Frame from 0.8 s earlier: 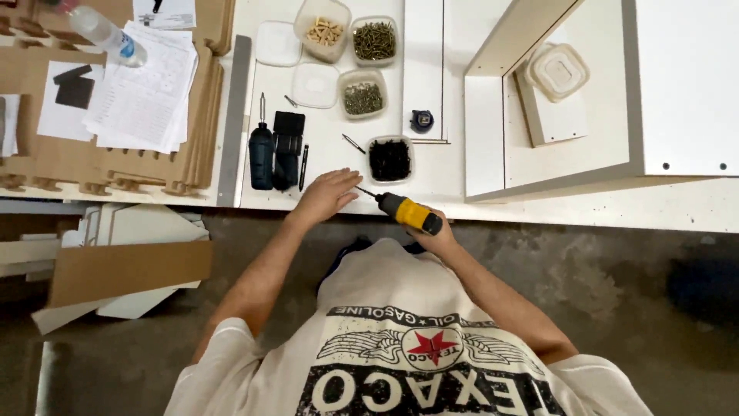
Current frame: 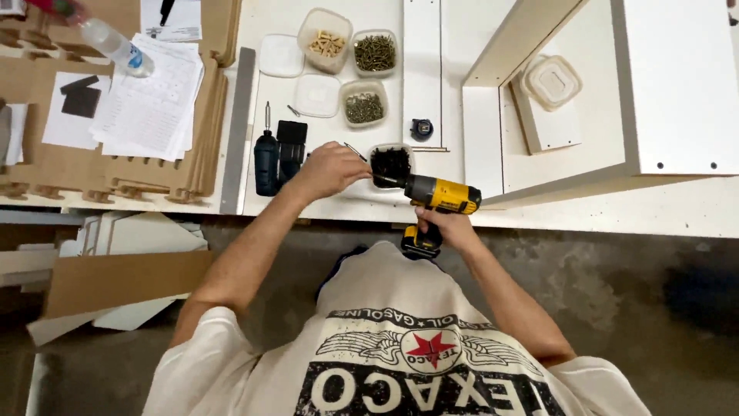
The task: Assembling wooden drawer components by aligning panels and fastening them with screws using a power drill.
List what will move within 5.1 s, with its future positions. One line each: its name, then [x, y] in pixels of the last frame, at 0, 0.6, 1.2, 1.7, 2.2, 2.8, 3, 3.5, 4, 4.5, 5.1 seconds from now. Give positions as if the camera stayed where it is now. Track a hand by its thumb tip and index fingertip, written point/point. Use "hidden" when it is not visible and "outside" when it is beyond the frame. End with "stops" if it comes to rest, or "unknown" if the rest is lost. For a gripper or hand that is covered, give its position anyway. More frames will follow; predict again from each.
yellow and black cordless drill: [441, 199] [445, 201] [500, 232] [637, 282] outside outside outside outside outside outside outside
metal screwdriver bit: [387, 179] [393, 176] [445, 194] [551, 218] outside outside outside hidden hidden hidden hidden
small metal screw: hidden [364, 154] [333, 152] [350, 156] stops
left hand: [374, 175]/[373, 172] [364, 156]/[365, 152] [340, 157]/[323, 152] [519, 191]/[535, 180] outside [717, 159]/[724, 158] [714, 165]/[721, 165] outside outside outside outside
right hand: [414, 208]/[423, 224] [417, 208]/[426, 226] [468, 236]/[465, 235] [580, 264]/[605, 267] outside outside outside outside outside outside outside

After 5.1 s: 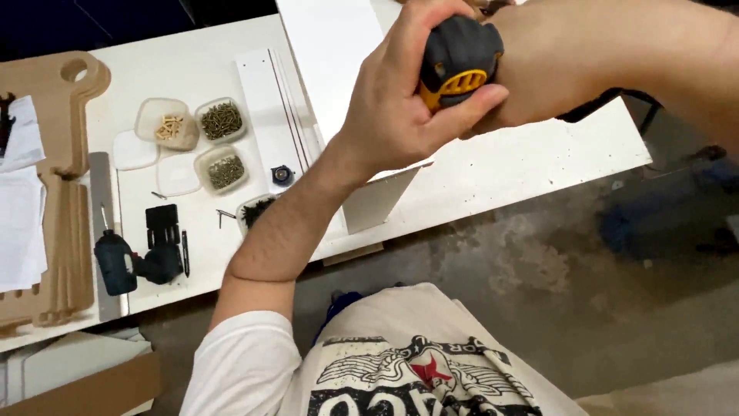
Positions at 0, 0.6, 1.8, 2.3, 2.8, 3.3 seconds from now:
yellow and black cordless drill: [460, 64] [512, 47] [283, 259] [272, 244] [298, 241] [270, 232]
metal screwdriver bit: hidden [418, 130] [216, 279] hidden hidden hidden
thin dark drill bit: [226, 214] [226, 214] [226, 214] [226, 214] [228, 213] [174, 217]
left hand: [500, 93]/[469, 17] [421, 147]/[426, 137] [219, 285]/[223, 269] [215, 242]/[217, 243] [229, 213]/[232, 213] [188, 217]/[192, 212]
right hand: [478, 127]/[466, 106] [535, 77]/[497, 75] [266, 285]/[280, 286] [250, 258]/[262, 271] [274, 257]/[285, 269] [244, 253]/[256, 258]

